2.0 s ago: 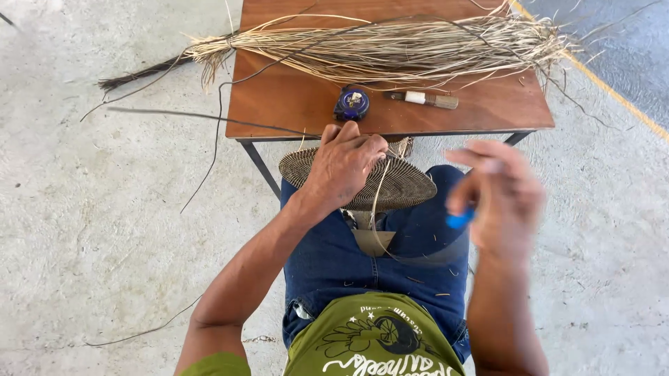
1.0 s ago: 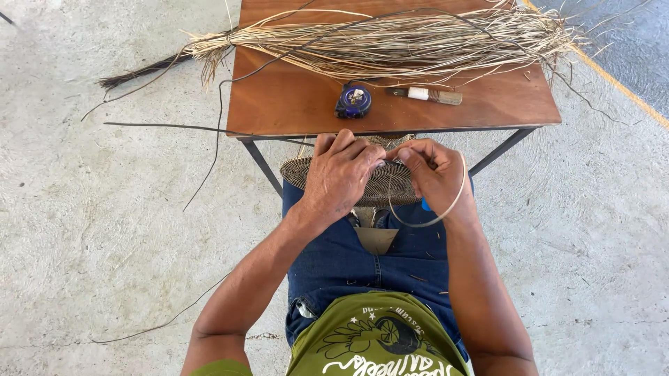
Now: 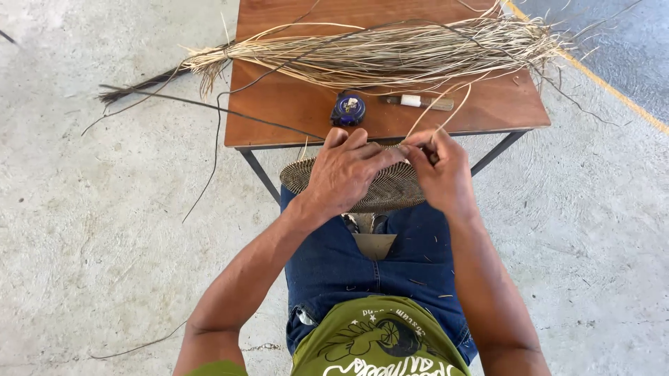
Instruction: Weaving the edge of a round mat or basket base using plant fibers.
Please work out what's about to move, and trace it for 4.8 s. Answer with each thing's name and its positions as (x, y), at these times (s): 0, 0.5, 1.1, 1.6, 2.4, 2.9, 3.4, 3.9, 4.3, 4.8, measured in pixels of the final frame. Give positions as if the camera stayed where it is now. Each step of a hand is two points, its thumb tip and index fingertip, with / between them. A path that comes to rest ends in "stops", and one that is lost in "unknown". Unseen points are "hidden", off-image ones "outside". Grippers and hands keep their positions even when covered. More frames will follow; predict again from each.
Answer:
blue-handled awl: hidden hidden hidden (602, 279) (415, 208) hidden hidden hidden hidden (419, 230)
pale weaving fiber strand: (460, 89) (419, 88) (392, 132) (442, 205) (427, 225) (424, 219) (438, 117) (403, 112) (398, 108) (387, 188)
long dark core strand: (209, 106) (214, 119) (207, 126) (199, 142) (207, 156) (204, 151) (209, 140) (205, 134) stops
left hand: (380, 163)/(399, 152) (382, 160)/(399, 149) (376, 162)/(394, 151) (372, 164)/(387, 146) (373, 175)/(374, 163) (376, 175)/(376, 165) (377, 174)/(380, 163) (372, 167)/(389, 158) stops
right hand: (409, 146)/(410, 143) (389, 165)/(396, 159) (409, 192)/(409, 189) (610, 219)/(586, 217) (394, 159)/(396, 156) (386, 169)/(383, 166) (399, 168)/(400, 164) (394, 155)/(396, 145) (385, 173)/(386, 167) (438, 222)/(435, 212)

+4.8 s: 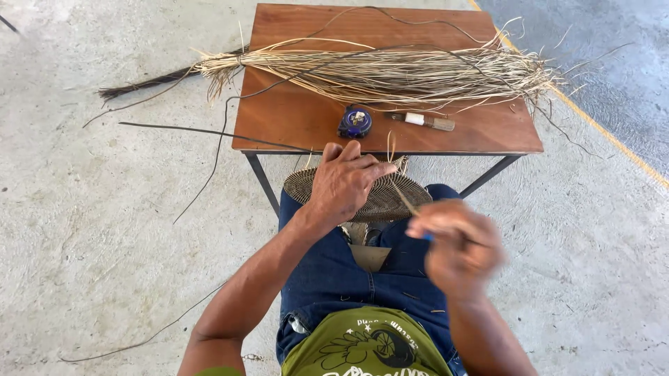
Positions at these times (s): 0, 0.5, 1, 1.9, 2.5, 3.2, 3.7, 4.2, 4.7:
round woven fiber mat: (360, 192) (362, 195) (361, 193) (360, 193) (366, 193) (375, 190) (373, 191) stops
blue-handled awl: (428, 236) (509, 248) (413, 216) (409, 182) hidden hidden (443, 219) (578, 279) (429, 222)
pale weaving fiber strand: (399, 193) (407, 252) (425, 225) (436, 176) (439, 119) (433, 124) (421, 145) (517, 241) (430, 232)
long dark core strand: (219, 133) (224, 152) (224, 156) (224, 151) (236, 131) (248, 132) (248, 134) (246, 136) (242, 150)
left hand: (377, 176)/(394, 166) (377, 177)/(383, 165) (368, 181)/(376, 170) (374, 178)/(375, 172) (376, 175)/(396, 164) (395, 178)/(415, 166) (395, 178)/(413, 167) (392, 178)/(410, 170) (384, 184)/(395, 169)
right hand: (446, 229)/(444, 220) (586, 238)/(585, 222) (398, 165)/(398, 160) (398, 180)/(399, 175) (403, 156)/(404, 153) (411, 184)/(418, 179) (451, 199)/(450, 199) (656, 280)/(648, 287) (427, 173)/(422, 167)

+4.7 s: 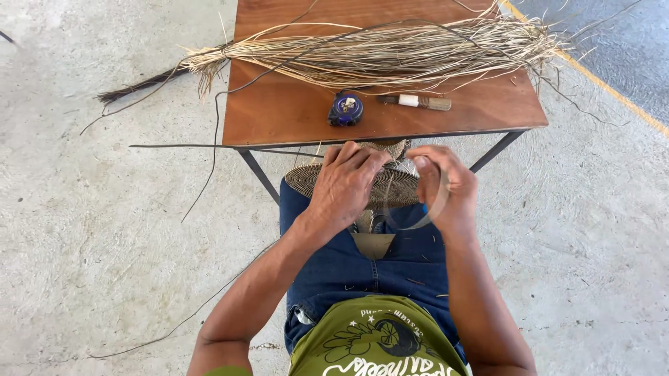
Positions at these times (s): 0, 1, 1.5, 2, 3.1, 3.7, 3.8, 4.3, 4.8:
round woven fiber mat: (361, 184) (363, 183) (362, 189) (359, 194) (356, 203) (360, 188) (359, 186) (362, 182) (366, 180)
blue-handled awl: (425, 209) hidden hidden hidden hidden (413, 169) (411, 164) hidden hidden
pale weaving fiber strand: (426, 219) (431, 207) (427, 217) (429, 227) (415, 260) (447, 193) (442, 182) (448, 166) (450, 101)
long dark core strand: (226, 147) (220, 152) (207, 174) (209, 158) (207, 208) (208, 129) (212, 116) (211, 120) (230, 120)
left hand: (377, 172)/(387, 156) (380, 175)/(382, 165) (381, 189)/(369, 184) (348, 189)/(378, 180) (358, 228)/(343, 223) (382, 168)/(382, 157) (384, 163)/(387, 151) (389, 161)/(384, 152) (383, 159)/(392, 151)
right hand: (421, 158)/(415, 152) (399, 166)/(393, 168) (396, 190)/(397, 182) (397, 195)/(397, 188) (382, 218)/(387, 209) (404, 175)/(405, 167) (401, 170)/(404, 163) (391, 175)/(402, 165) (411, 140)/(414, 140)

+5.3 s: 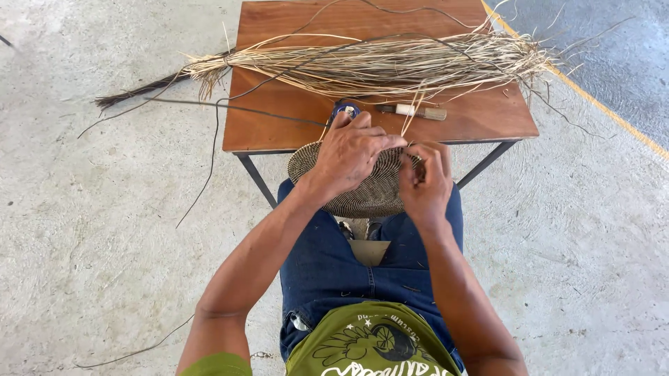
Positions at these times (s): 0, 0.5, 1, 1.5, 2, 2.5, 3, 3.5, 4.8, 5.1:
round woven fiber mat: (361, 179) (360, 179) (356, 186) stops
blue-handled awl: hidden hidden (513, 206) (453, 204) (418, 203) (426, 210) (429, 212) (428, 215) hidden hidden
pale weaving fiber strand: (415, 104) (417, 117) (482, 180) (420, 209) (437, 189) (436, 196) (438, 210) (430, 196) (403, 125) (397, 114)
long dark core strand: (230, 107) (234, 109) (228, 124) (229, 139) (228, 145) (227, 143) (224, 143) (223, 143) (237, 129) (239, 128)
left hand: (383, 150)/(404, 141) (390, 155)/(408, 144) (383, 162)/(401, 152) (384, 167)/(388, 154) (380, 169)/(387, 151) (387, 173)/(383, 163) (386, 182)/(381, 172) (386, 183)/(383, 175) (380, 170)/(401, 159) (380, 166)/(399, 152)
right hand: (402, 155)/(409, 148) (428, 161)/(432, 160) (577, 196)/(569, 194) (450, 148)/(446, 135) (408, 150)/(408, 148) (401, 160)/(399, 161) (396, 170)/(394, 172) (394, 169)/(393, 175) (399, 155)/(402, 150) (390, 169)/(401, 163)

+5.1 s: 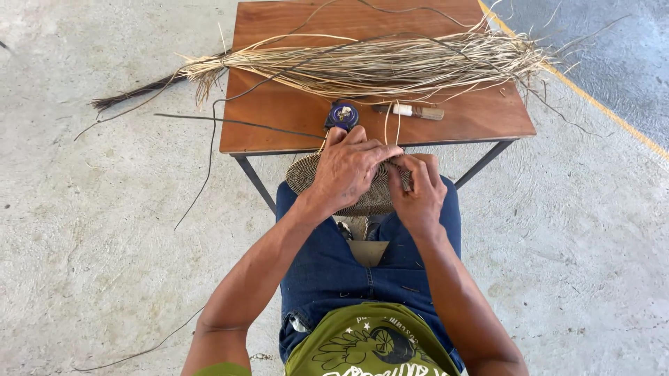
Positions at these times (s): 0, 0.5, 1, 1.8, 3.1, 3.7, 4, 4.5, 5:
pale weaving fiber strand: (397, 110) (407, 121) (382, 173) (391, 235) (424, 182) (421, 182) (427, 165) (427, 112) (426, 115)
long dark core strand: (238, 122) (231, 121) (236, 124) (236, 136) (228, 145) (225, 148) (226, 138) stops
left hand: (381, 162)/(399, 147) (382, 162)/(398, 147) (382, 162)/(397, 146) (383, 164)/(387, 147) (376, 176)/(375, 166) (377, 175)/(376, 167) (378, 164)/(377, 156) stops
right hand: (390, 166)/(401, 159) (385, 184)/(394, 179) (376, 204)/(369, 204) (432, 186)/(431, 174) (394, 163)/(397, 152) (391, 167)/(396, 148) (392, 181)/(396, 173) (387, 165)/(393, 160) (387, 177)/(394, 170)

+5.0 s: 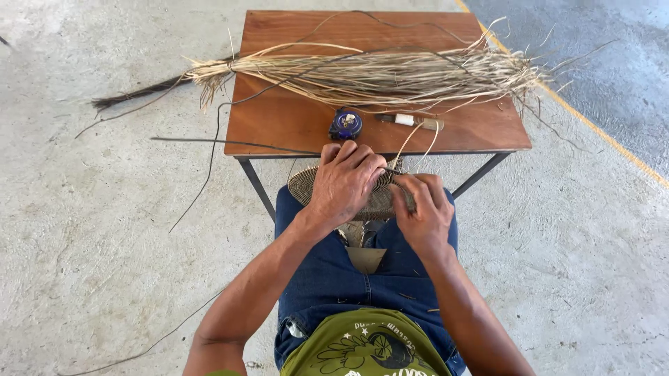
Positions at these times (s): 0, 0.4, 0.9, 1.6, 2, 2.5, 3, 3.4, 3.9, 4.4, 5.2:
round woven fiber mat: (359, 192) (359, 192) (361, 206) (357, 208) (356, 210) (358, 207) (358, 207) (358, 199) (359, 198) (363, 194) (365, 195)
blue-handled awl: (395, 173) hidden hidden hidden hidden hidden hidden hidden hidden (437, 203) hidden
pale weaving fiber strand: (432, 127) (381, 191) (426, 208) (420, 212) (419, 214) (418, 210) (416, 200) (413, 190) (411, 179) (413, 161) (396, 186)
long dark core strand: (236, 142) (236, 141) (222, 185) (211, 193) (224, 228) (230, 216) (210, 187) (194, 122) (222, 155) (249, 119) (256, 132)
left hand: (385, 172)/(381, 166) (384, 171)/(380, 166) (365, 210)/(367, 200) (364, 218)/(344, 203) (367, 220)/(339, 216) (371, 217)/(340, 216) (358, 204)/(357, 197) (362, 184)/(372, 175) (371, 192)/(374, 181) (383, 176)/(414, 171) (393, 178)/(411, 168)
right hand: (390, 186)/(398, 179) (376, 218)/(378, 215) (398, 212)/(395, 203) (391, 216)/(392, 207) (390, 219)/(392, 212) (389, 215)/(392, 208) (392, 206)/(387, 198) (390, 197)/(389, 189) (392, 189)/(396, 184) (414, 158)/(419, 157) (384, 217)/(386, 212)

